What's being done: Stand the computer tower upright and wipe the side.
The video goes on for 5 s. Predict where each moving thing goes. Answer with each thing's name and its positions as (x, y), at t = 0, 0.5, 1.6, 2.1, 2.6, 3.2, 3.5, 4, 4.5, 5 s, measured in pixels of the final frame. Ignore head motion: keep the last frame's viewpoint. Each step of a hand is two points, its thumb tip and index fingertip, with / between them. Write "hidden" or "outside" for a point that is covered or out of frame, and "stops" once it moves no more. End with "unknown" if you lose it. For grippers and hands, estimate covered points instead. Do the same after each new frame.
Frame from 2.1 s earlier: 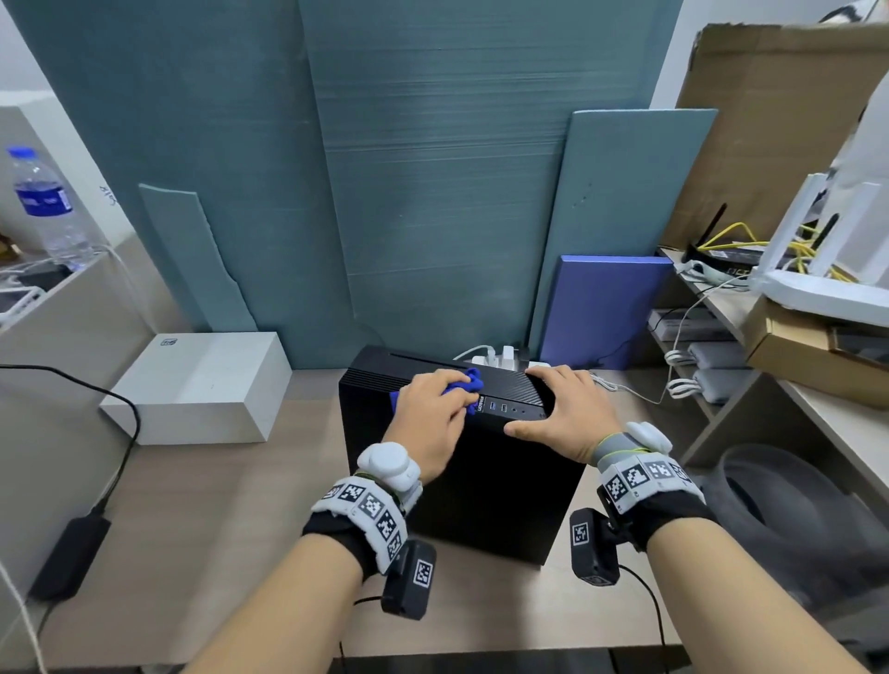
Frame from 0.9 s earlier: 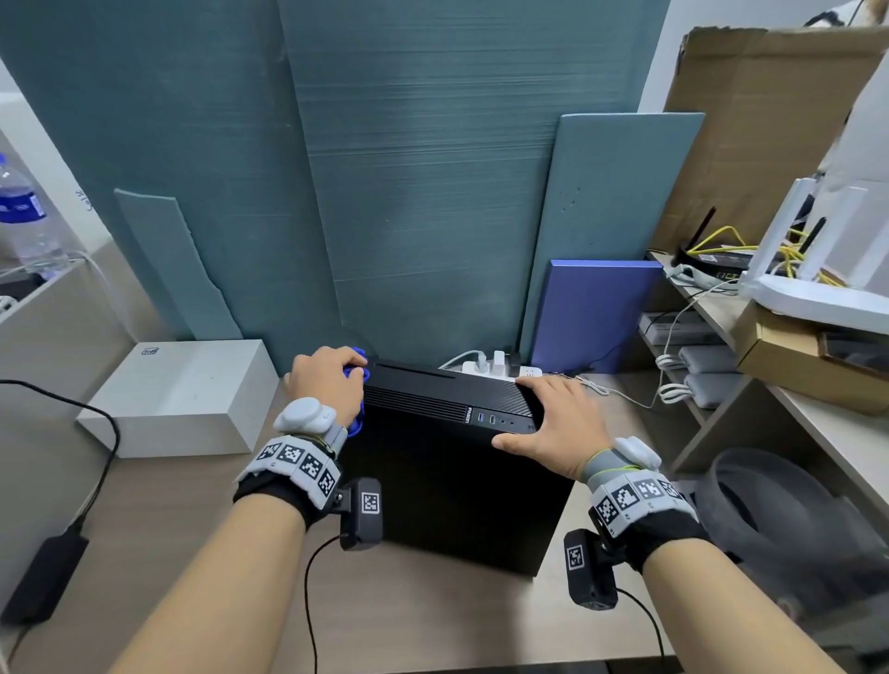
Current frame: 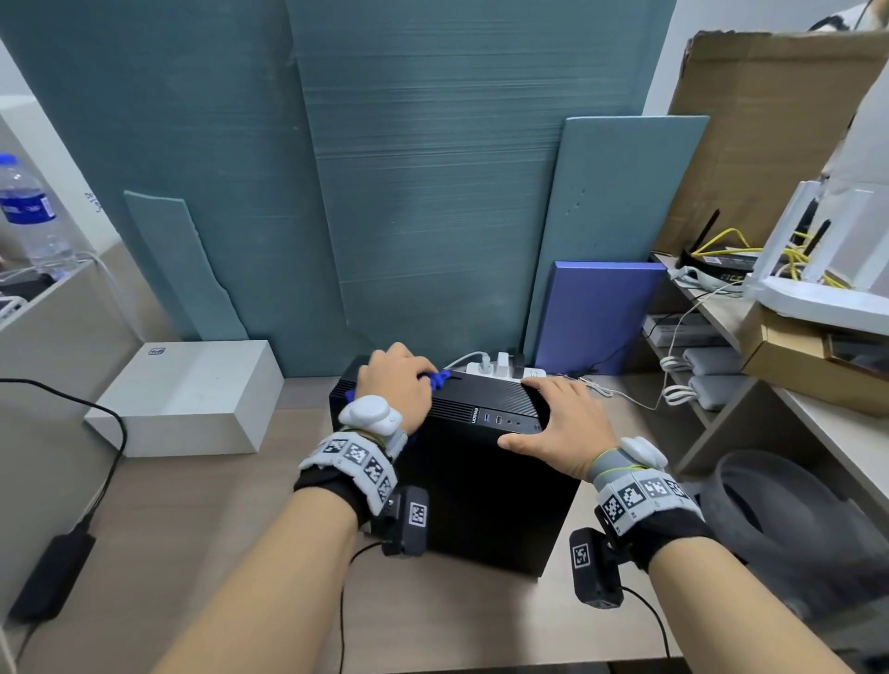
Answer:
blue cloth: (432, 381) (386, 381) (486, 404) (552, 444) (538, 442) (547, 430) (573, 443) (544, 413) (409, 361) (590, 409)
left hand: (424, 375)/(436, 376) (378, 367)/(390, 364) (492, 400)/(492, 399) (546, 430)/(567, 434) (535, 416)/(559, 427) (536, 418)/(560, 421) (559, 430)/(586, 434) (539, 398)/(548, 390) (409, 363)/(396, 367) (584, 406)/(595, 395)
right hand: (501, 437)/(522, 381) (503, 439)/(525, 382) (535, 458)/(567, 389) (539, 463)/(568, 394) (539, 459)/(567, 392) (535, 458)/(578, 389) (540, 464)/(580, 392) (540, 457)/(575, 395) (539, 456)/(575, 394) (542, 463)/(567, 402)

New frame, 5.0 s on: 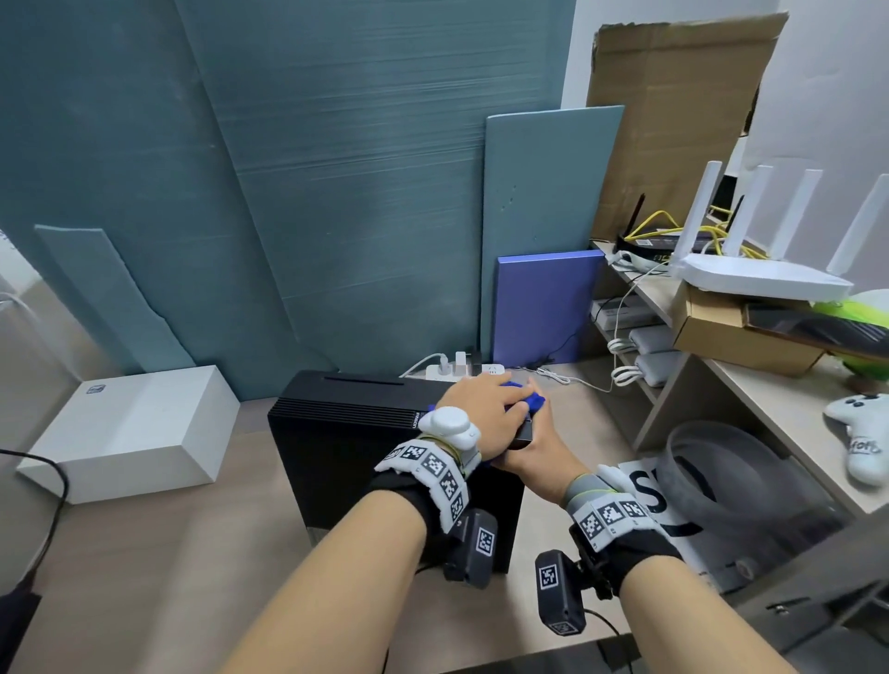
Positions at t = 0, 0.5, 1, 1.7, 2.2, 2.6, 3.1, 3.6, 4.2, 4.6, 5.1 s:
black computer tower: (400, 463) (415, 467) (405, 457) (412, 471) (443, 475) (466, 419) (494, 411) (506, 420) (495, 435) stops
blue cloth: (529, 400) (361, 394) (322, 423) (340, 473) (382, 502) (439, 507) (496, 448) (520, 454) (505, 341) (543, 383) (452, 315)
left hand: (521, 399)/(533, 386) (354, 384)/(362, 372) (326, 410)/(322, 400) (363, 484)/(348, 453) (400, 528)/(393, 451) (444, 520)/(442, 436) (498, 448)/(481, 427) (541, 475)/(523, 438) (504, 363)/(512, 362) (537, 411)/(553, 409) (459, 331)/(468, 325)
right hand: (488, 459)/(506, 397) (482, 441)/(509, 376) (473, 377)/(502, 374) (449, 360)/(532, 378) (446, 349)/(520, 346) (475, 359)/(525, 329) (529, 411)/(569, 371) (563, 445)/(599, 385) (531, 468)/(566, 411) (524, 475)/(556, 419) (522, 474)/(557, 415)

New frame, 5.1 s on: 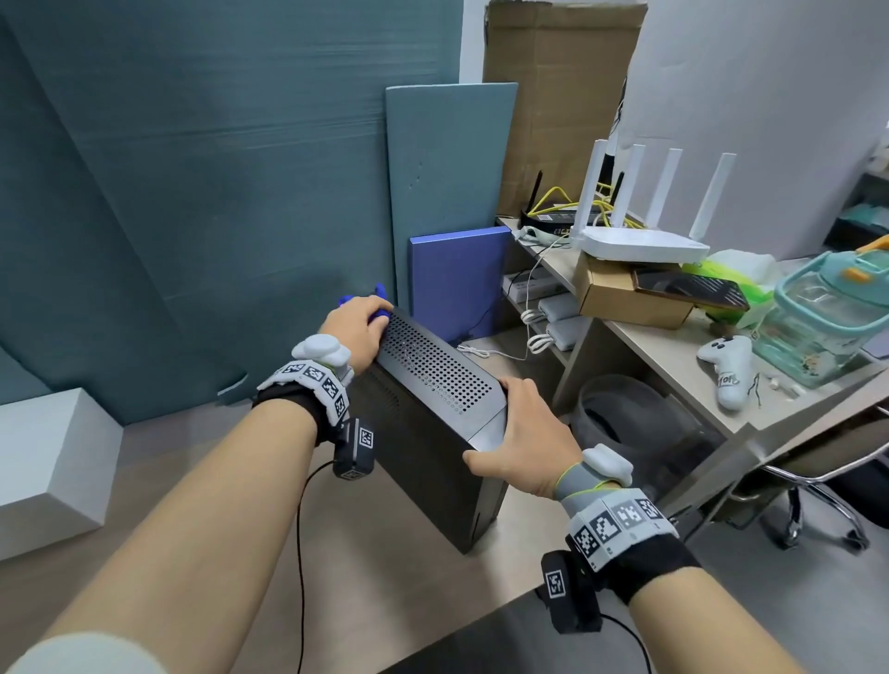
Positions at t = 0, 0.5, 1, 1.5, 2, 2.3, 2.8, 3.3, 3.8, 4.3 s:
black computer tower: (424, 417) (429, 424) (428, 425) (487, 418) (508, 415) (516, 395) stops
blue cloth: (372, 302) (404, 336) (375, 358) (448, 346) (466, 383) (385, 445) (238, 564) (254, 523) (276, 492) (286, 444)
left hand: (382, 317)/(391, 310) (421, 355)/(432, 341) (423, 373)/(375, 351) (489, 362)/(447, 340) (468, 381)/(459, 338) (397, 466)/(386, 421) (241, 509)/(231, 506) (248, 485)/(234, 492) (279, 449)/(258, 457) (252, 437)/(255, 427)
right hand: (464, 453)/(490, 390) (449, 448)/(496, 396) (440, 429)/(480, 379) (502, 418)/(548, 375) (501, 396)/(523, 352) (405, 448)/(388, 410) (279, 532)/(263, 507) (267, 528)/(260, 487) (308, 479)/(307, 470) (323, 430)/(320, 424)

